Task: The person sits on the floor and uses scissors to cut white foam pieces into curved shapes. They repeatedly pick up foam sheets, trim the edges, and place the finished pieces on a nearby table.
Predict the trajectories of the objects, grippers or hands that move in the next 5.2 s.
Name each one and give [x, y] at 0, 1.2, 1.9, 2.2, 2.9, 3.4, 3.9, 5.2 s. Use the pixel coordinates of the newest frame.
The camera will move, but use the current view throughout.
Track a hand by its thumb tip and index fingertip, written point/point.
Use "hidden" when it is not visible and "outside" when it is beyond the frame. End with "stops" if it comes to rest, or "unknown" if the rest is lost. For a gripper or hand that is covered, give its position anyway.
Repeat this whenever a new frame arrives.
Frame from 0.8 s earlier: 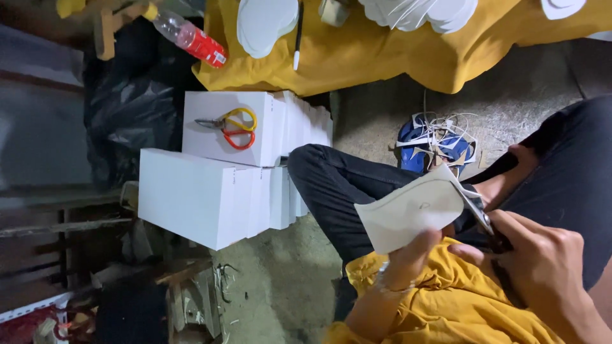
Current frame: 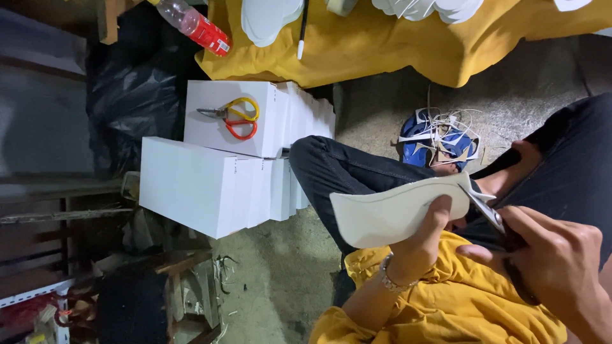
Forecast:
white foam insole-shaped piece: [400, 212] [376, 189] [371, 178] [378, 177] [380, 180] [390, 184] [397, 190] [403, 193]
black-handled scissors: [501, 227] [496, 229] [498, 228] [500, 226] [493, 217] [488, 219] [486, 221] [479, 228]
left hand: [450, 222]/[444, 204] [415, 208]/[439, 214] [431, 223]/[438, 183] [409, 206]/[431, 204] [419, 206]/[399, 175] [431, 213]/[419, 185] [436, 216]/[417, 178] [414, 201]/[403, 185]
right hand: [460, 253]/[514, 241] [457, 255]/[526, 253] [466, 261]/[509, 236] [463, 255]/[522, 243] [459, 251]/[497, 216] [455, 253]/[487, 218] [451, 261]/[497, 229] [442, 259]/[499, 248]

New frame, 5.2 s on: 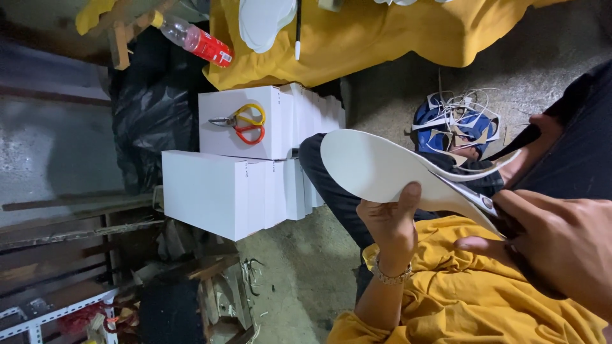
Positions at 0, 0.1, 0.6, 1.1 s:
left hand: [418, 186]/[406, 172] [419, 187]/[408, 174] [424, 188]/[415, 176] [435, 190]/[422, 172]

